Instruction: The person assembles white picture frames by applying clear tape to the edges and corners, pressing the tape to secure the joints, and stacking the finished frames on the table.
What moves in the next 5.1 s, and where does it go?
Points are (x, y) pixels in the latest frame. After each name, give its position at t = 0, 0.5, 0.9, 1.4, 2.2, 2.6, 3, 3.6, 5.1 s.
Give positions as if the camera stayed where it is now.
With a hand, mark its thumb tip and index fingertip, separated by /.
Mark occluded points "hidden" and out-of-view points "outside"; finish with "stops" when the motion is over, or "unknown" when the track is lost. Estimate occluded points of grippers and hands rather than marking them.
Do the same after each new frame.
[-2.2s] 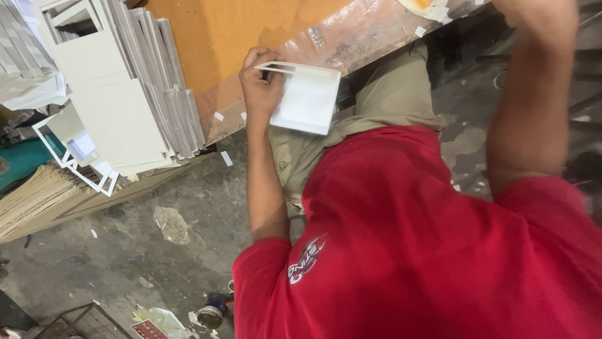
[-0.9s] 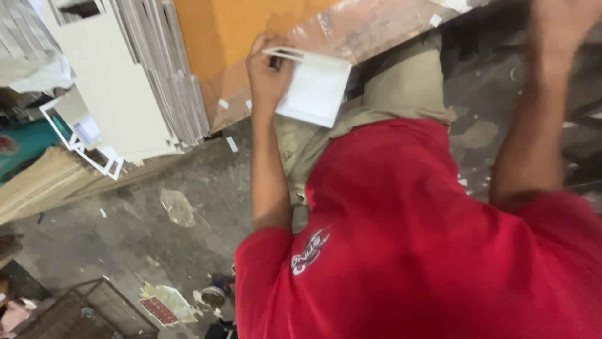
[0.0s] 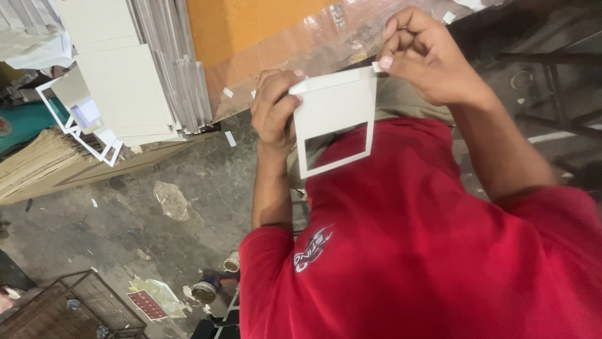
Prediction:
white cardboard frame box with window: (335, 119) (340, 127) (340, 127) (342, 128) (353, 120) (311, 64) (317, 56) (318, 56) (322, 59)
left hand: (313, 96)/(295, 95) (316, 112)/(301, 113) (313, 115)/(300, 117) (315, 115)/(304, 119) (332, 116)/(331, 120) (284, 68)/(264, 60) (284, 67)/(282, 68) (300, 25)/(311, 18) (321, 23)/(331, 24)
right hand: (384, 62)/(388, 43) (384, 72)/(391, 49) (381, 72)/(390, 51) (381, 74)/(388, 48) (381, 45)/(395, 22) (364, 26)/(366, 17) (341, 22)/(344, 11) (336, 24)/(338, 21) (338, 23)/(337, 18)

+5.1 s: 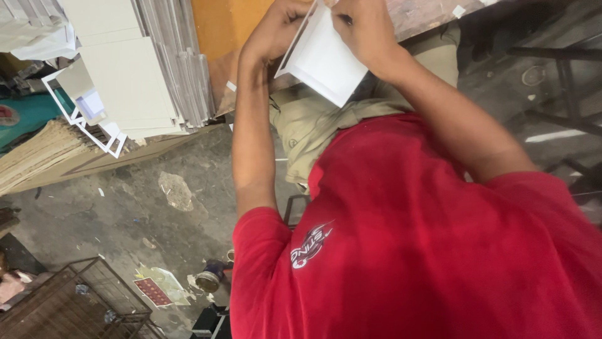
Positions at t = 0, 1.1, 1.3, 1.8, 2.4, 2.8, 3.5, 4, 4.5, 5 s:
white cardboard frame box with window: (322, 57) (317, 44) (317, 45) (311, 37) (311, 37) (311, 37) (311, 37) (311, 37) (321, 41) (318, 44)
small piece of tape: hidden hidden hidden hidden hidden hidden hidden hidden (434, 27) (364, 63)
left hand: (320, 21)/(331, 21) outside (220, 11)/outside (210, 22)/outside (211, 19)/outside (208, 20)/outside (213, 18)/outside (222, 16)/outside (308, 87)/(307, 71) (335, 91)/(330, 83)
right hand: (338, 20)/(336, 16) outside/(347, 2) outside outside outside outside outside outside (438, 37)/(445, 36) (371, 70)/(369, 71)

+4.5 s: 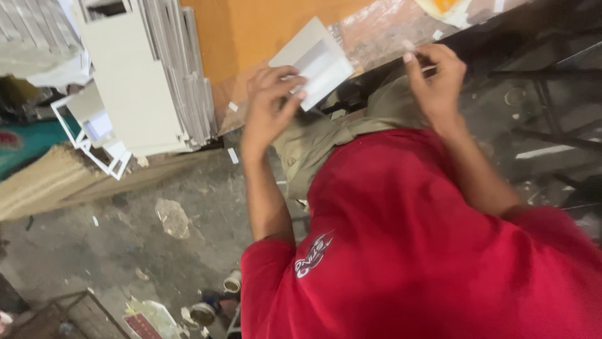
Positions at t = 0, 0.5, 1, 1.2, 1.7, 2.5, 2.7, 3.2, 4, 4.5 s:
small piece of tape: (408, 46) (351, 80) (347, 80) (342, 83) hidden hidden hidden hidden hidden hidden
left hand: (301, 98)/(300, 84) (326, 104)/(320, 97) (328, 102)/(321, 96) (328, 102)/(321, 96) (326, 102)/(320, 96) (323, 98)/(323, 90) (325, 92)/(325, 90) (321, 107)/(320, 93) (325, 107)/(300, 52) (320, 106)/(299, 54)
right hand: (413, 55)/(418, 53) (357, 86)/(355, 88) (350, 81)/(349, 89) (345, 86)/(345, 93) (334, 91)/(335, 99) (335, 95)/(333, 98) (334, 96)/(332, 100) (334, 94)/(331, 97) stops

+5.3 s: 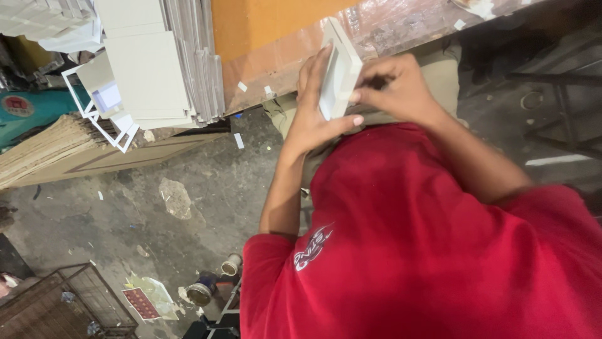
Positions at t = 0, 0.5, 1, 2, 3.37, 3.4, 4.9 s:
white cardboard frame box with window: (340, 69) (290, 22) (300, 11) (307, 18) (315, 19) (314, 18) (323, 18)
small piece of tape: hidden hidden hidden (380, 63) (332, 38) (332, 37) hidden
left hand: (359, 121)/(326, 51) (327, 45)/(262, 21) (321, 43)/(272, 27) (315, 60)/outside (336, 52)/outside (336, 51)/outside (338, 48)/outside

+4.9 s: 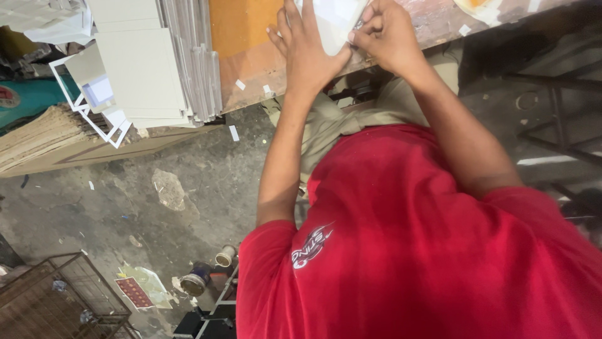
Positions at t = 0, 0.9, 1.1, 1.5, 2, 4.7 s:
white cardboard frame box with window: (334, 14) (330, 12) (326, 19) (337, 54) (328, 64) (314, 32)
left hand: (348, 46)/outside (345, 44)/outside (348, 46)/outside (364, 100)/(286, 46) (370, 95)/(288, 72) (288, 46)/(297, 45)
right hand: (352, 34)/(366, 21) (354, 31)/(368, 12) (352, 40)/(354, 20) (368, 84)/(378, 52) (384, 70)/(399, 30) unknown

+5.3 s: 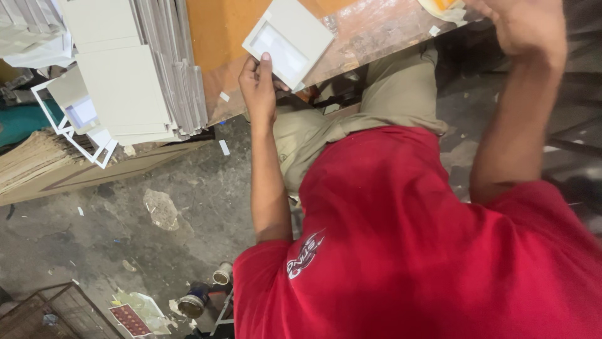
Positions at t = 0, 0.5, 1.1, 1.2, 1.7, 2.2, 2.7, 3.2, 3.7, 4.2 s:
white cardboard frame box with window: (289, 42) (288, 38) (283, 29) (282, 33) (283, 32) (282, 31) (283, 34) (288, 27) (283, 37) (288, 73)
small piece of tape: hidden hidden (321, 52) (317, 48) (311, 49) (308, 49) hidden hidden hidden hidden
small piece of tape: hidden hidden hidden hidden hidden hidden (333, 13) (329, 8) (324, 1) (355, 34)
left hand: (265, 55)/(274, 54) (280, 55)/(263, 42) (306, 61)/(299, 54) (305, 60)/(299, 54) (306, 59)/(298, 55) (307, 58)/(300, 54) (308, 57)/(299, 54) (307, 56)/(263, 9) (303, 67)/(240, 21) (323, 121)/(230, 67)
right hand: (480, 5)/(474, 4) (509, 12)/(525, 9) (329, 50)/outside (327, 45)/outside (322, 41)/outside (316, 38)/(328, 2) (321, 42)/(341, 9) (318, 41)/(337, 1) (319, 53)/outside (328, 100)/(399, 37)

